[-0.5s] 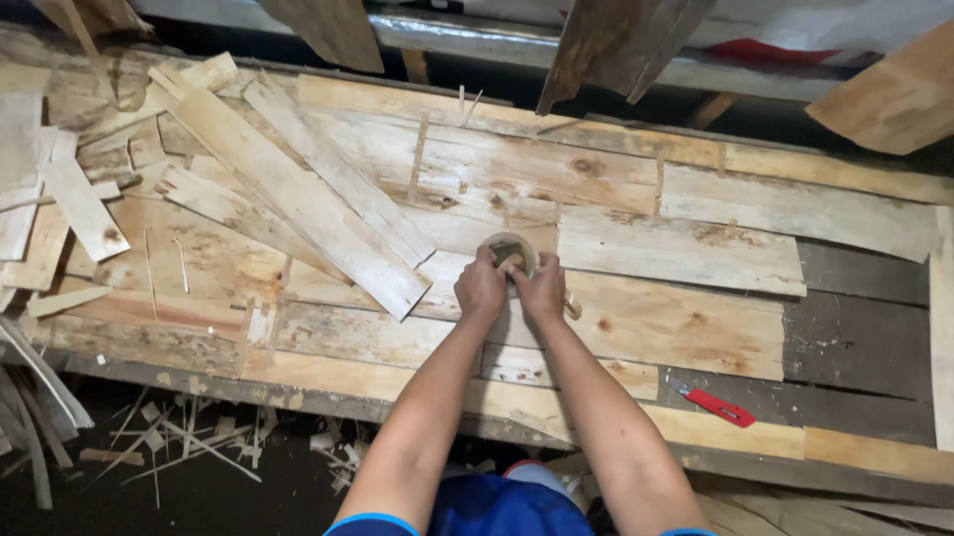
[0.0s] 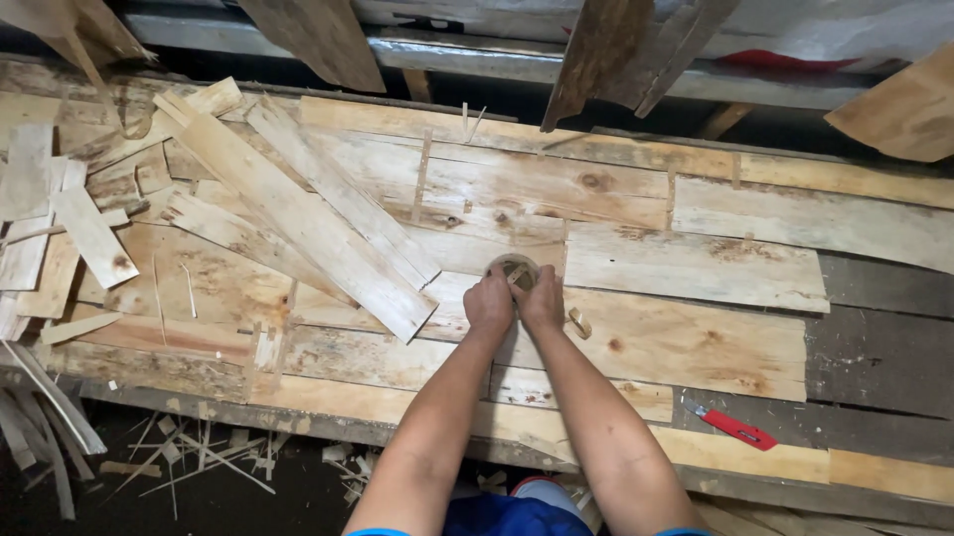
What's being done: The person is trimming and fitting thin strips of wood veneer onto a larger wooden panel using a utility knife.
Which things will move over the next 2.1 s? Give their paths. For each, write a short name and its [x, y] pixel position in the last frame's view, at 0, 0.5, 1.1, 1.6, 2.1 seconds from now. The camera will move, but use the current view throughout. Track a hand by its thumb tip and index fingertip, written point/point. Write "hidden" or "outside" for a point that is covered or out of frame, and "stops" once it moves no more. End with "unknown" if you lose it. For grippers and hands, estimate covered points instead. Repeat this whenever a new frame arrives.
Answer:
small strip of brown paper tape: [516, 275] [507, 288] [489, 329] [506, 369] [516, 404]
left hand: [501, 286]/[496, 275] [506, 286]/[494, 287] [484, 340]/[478, 322] [495, 383]/[494, 366] [496, 418]/[497, 408]
right hand: [508, 286]/[539, 274] [507, 285]/[538, 282] [542, 275]/[547, 275] [502, 371]/[510, 352] [524, 381]/[531, 380]

